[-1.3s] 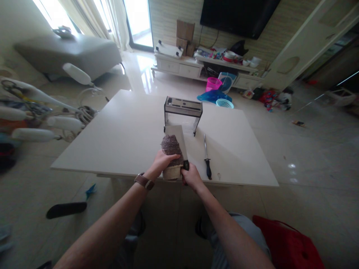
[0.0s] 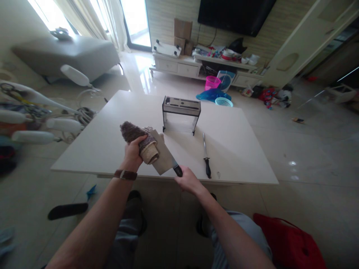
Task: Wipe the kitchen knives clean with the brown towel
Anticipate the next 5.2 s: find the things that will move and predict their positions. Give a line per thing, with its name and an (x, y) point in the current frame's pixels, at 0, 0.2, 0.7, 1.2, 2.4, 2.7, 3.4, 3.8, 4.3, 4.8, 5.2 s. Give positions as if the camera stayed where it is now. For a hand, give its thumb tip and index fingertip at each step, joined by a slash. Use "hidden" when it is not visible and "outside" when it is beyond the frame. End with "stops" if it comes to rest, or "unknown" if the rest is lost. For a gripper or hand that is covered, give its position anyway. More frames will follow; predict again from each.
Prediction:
brown towel: hidden hidden (148, 142) (168, 150) (168, 151) (171, 152) (171, 153) (171, 153) (171, 155) (172, 154) (167, 157)
cleaver with black handle: (163, 157) (162, 157) (167, 158) (177, 146) (177, 148) (180, 148) (180, 149) (180, 149) (180, 150) (180, 148) (180, 146)
right hand: (177, 179)/(176, 177) (177, 179)/(177, 178) (179, 179)/(179, 177) (181, 170)/(180, 168) (177, 171)/(179, 169) stops

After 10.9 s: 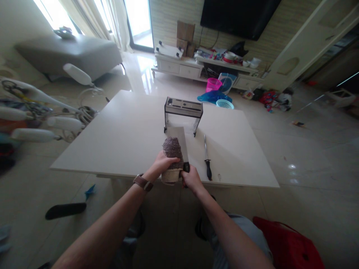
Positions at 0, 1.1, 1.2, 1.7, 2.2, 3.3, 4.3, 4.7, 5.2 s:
brown towel: (172, 157) (170, 155) (171, 154) (173, 156) (171, 155) (169, 157) (161, 147) (162, 149) (156, 145)
cleaver with black handle: (181, 149) (179, 148) (179, 148) (181, 149) (181, 147) (181, 148) (175, 151) (175, 152) (172, 151)
left hand: (180, 159)/(177, 154) (177, 157)/(175, 151) (179, 155)/(175, 150) (182, 157)/(177, 150) (179, 159)/(176, 152) (177, 159)/(175, 154) (168, 146)/(164, 141) (170, 147)/(166, 143) (164, 143)/(158, 139)

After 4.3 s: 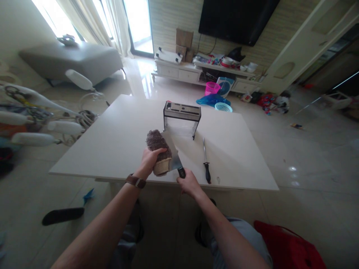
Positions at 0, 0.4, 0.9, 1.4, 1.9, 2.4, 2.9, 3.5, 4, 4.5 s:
brown towel: (159, 150) (161, 152) (155, 149) (136, 143) (146, 145) (165, 153) (171, 156) stops
cleaver with black handle: (173, 155) (174, 155) (170, 154) (161, 160) (167, 160) (177, 154) (180, 151) stops
left hand: (166, 149)/(163, 145) (168, 151)/(165, 146) (162, 146)/(157, 142) (144, 139)/(138, 138) (154, 141)/(148, 139) (172, 153)/(168, 148) (179, 156)/(175, 151) stops
right hand: (179, 180)/(179, 177) (179, 180)/(179, 177) (178, 181)/(178, 178) (175, 182)/(175, 181) (178, 183)/(178, 181) (181, 183)/(181, 179) (179, 175)/(178, 172) (176, 172)/(176, 171) stops

